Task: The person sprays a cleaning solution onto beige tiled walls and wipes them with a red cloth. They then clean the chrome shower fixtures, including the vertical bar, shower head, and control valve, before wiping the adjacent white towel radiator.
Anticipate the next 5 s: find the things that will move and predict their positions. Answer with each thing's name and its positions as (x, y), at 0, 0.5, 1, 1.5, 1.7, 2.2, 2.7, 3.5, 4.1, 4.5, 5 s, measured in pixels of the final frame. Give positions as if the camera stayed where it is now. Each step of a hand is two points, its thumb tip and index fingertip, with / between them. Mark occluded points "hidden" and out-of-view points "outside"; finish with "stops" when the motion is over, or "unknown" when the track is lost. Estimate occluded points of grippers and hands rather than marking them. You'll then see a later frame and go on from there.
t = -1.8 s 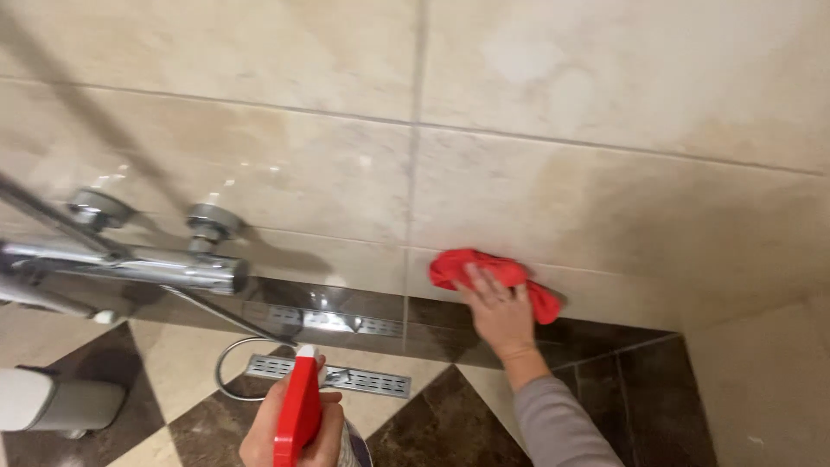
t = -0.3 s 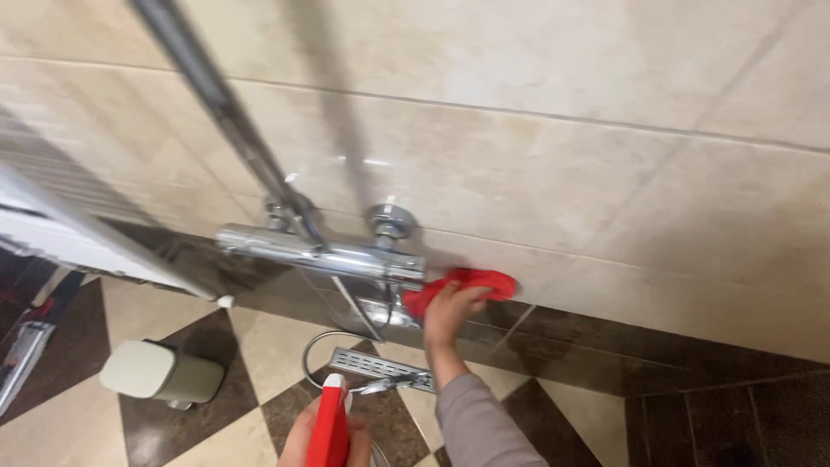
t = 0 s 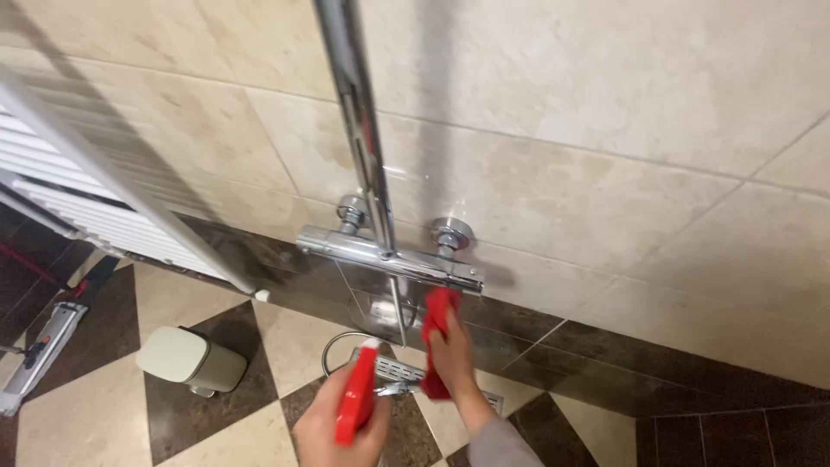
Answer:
red cloth: (438, 331) (469, 315) (429, 265) (450, 244) (437, 244) (368, 249) (342, 235) (336, 237) (358, 253) (455, 271) (426, 257)
clear spray bottle with red trigger head: (357, 396) (380, 335) (351, 331) (352, 322) (356, 330) (328, 314) (283, 280) (273, 270) (269, 263) (276, 268) (274, 269)
left hand: (380, 402)/(369, 364) (391, 350)/(382, 352) (369, 330)/(359, 311) (372, 314)/(357, 287) (375, 322)/(360, 294) (352, 317)/(324, 267) (301, 299)/(297, 244) (293, 287)/(288, 278) (288, 285)/(279, 279) (294, 288)/(285, 281) (296, 286)/(281, 286)
right hand: (440, 331)/(446, 308) (465, 341)/(477, 303) (400, 257)/(422, 232) (443, 261)/(443, 230) (445, 266)/(428, 240) (369, 276)/(357, 245) (336, 244)/(329, 215) (318, 237)/(323, 209) (353, 278)/(341, 263) (444, 305)/(439, 273) (382, 277)/(421, 241)

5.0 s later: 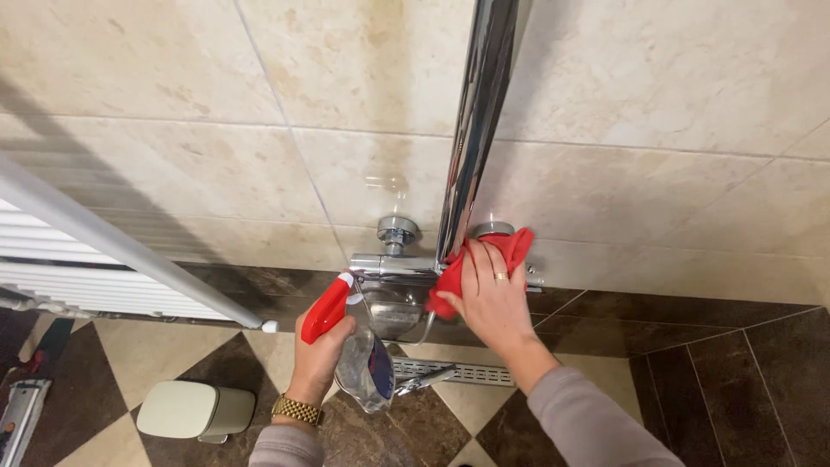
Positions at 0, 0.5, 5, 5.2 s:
red cloth: (477, 266) (504, 275) hidden hidden
clear spray bottle with red trigger head: (329, 313) (327, 316) outside outside
left hand: (355, 324)/(343, 328) (353, 325)/(345, 323) outside outside
right hand: (436, 295)/(469, 252) (494, 292)/(501, 261) unknown

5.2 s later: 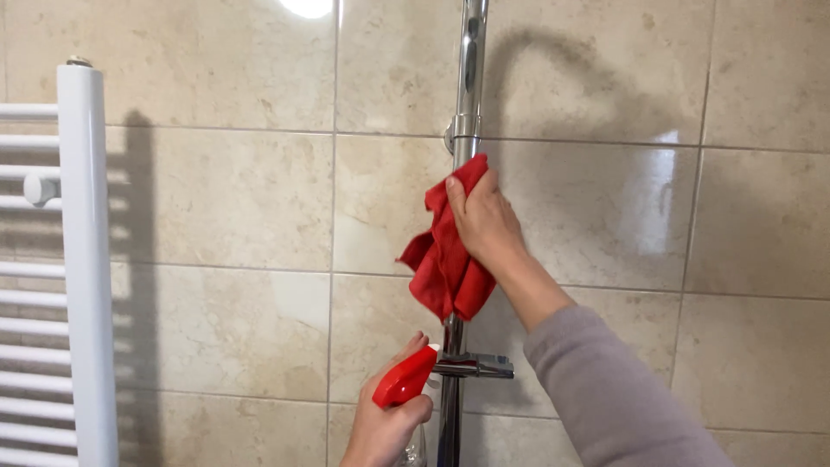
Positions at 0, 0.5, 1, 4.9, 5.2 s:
red cloth: (447, 244) (450, 338) (446, 273) (452, 129) (449, 208)
clear spray bottle with red trigger head: (406, 379) (407, 378) (412, 372) hidden (394, 359)
right hand: (452, 178)/(474, 189) (442, 298)/(466, 296) (445, 208)/(478, 215) (428, 131)/(437, 66) (424, 211)/(433, 155)

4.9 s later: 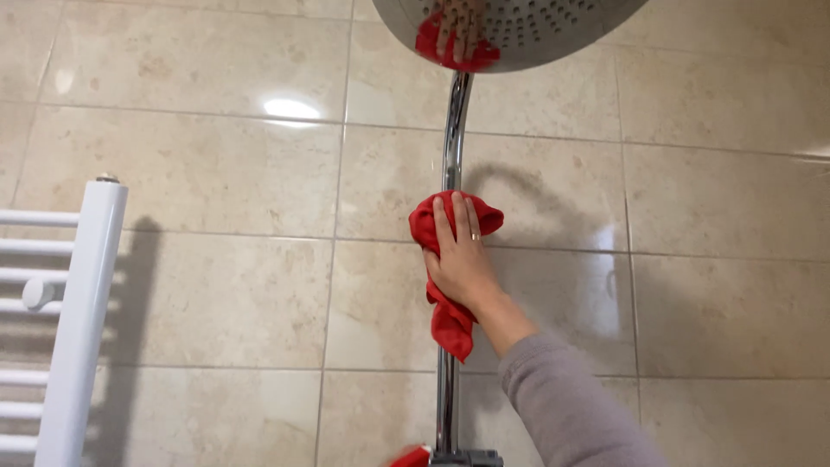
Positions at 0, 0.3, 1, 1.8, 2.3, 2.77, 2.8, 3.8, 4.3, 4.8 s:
red cloth: (449, 253) (450, 323) (464, 457) (499, 237) (484, 85) (467, 154) (464, 156) (439, 81) (510, 113) (422, 157)
clear spray bottle with red trigger head: hidden outside outside (365, 387) (311, 236) (301, 224) (300, 228) (274, 252) (304, 317) (312, 294)
right hand: (427, 253)/(436, 203) (427, 326)/(436, 275) outside/(440, 450) (475, 239)/(469, 190) (458, 71)/(511, 11) (465, 153)/(404, 127) (474, 156)/(405, 134) (411, 81)/(333, 51) (494, 117)/(485, 77) (405, 146)/(424, 102)

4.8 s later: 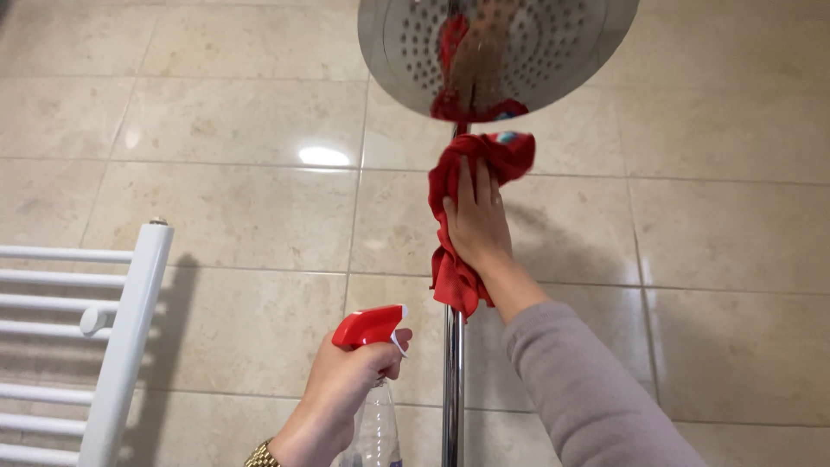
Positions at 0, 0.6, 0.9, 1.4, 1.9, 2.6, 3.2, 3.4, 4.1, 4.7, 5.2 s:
red cloth: (464, 208) (454, 250) (452, 311) (465, 398) outside (460, 340) outside outside outside outside outside
clear spray bottle with red trigger head: (370, 331) (394, 337) (405, 357) (418, 394) outside outside outside outside outside outside outside
left hand: (395, 366)/(403, 337) (411, 367)/(422, 327) (426, 390)/(433, 360) (439, 435)/(434, 413) outside outside outside outside outside outside outside
right hand: (448, 198)/(465, 160) (451, 240)/(436, 223) (450, 306)/(438, 286) (464, 388)/(442, 366) outside (463, 309)/(495, 300) outside/(506, 466) outside outside/(456, 465) outside outside

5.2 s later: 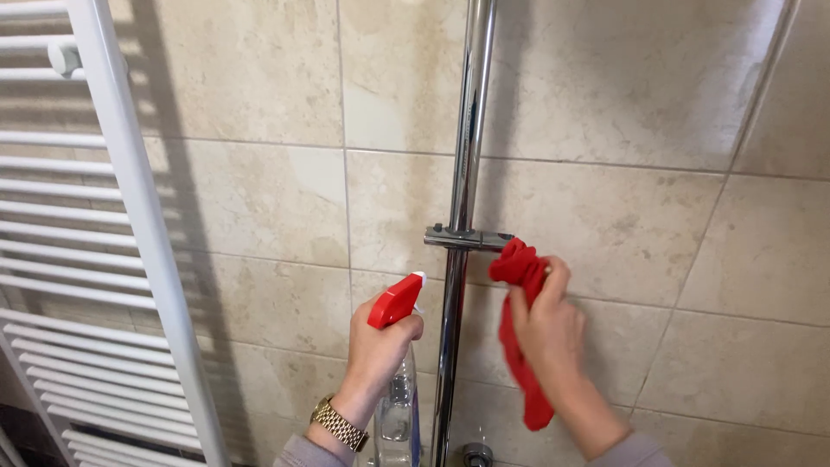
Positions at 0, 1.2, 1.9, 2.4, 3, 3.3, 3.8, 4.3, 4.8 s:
red cloth: (520, 311) (448, 427) outside (413, 455) (418, 444) (420, 445) (423, 455) outside (512, 442)
clear spray bottle with red trigger head: (397, 305) (395, 422) outside outside outside outside outside outside outside
left hand: (416, 330)/(404, 324) (411, 436)/(407, 432) outside outside outside outside outside outside outside
right hand: (516, 289)/(542, 265) (443, 430)/(433, 414) outside/(443, 466) (402, 465)/(423, 427) (432, 421)/(437, 406) (407, 428)/(411, 429) outside/(402, 452) outside (475, 447)/(476, 440)

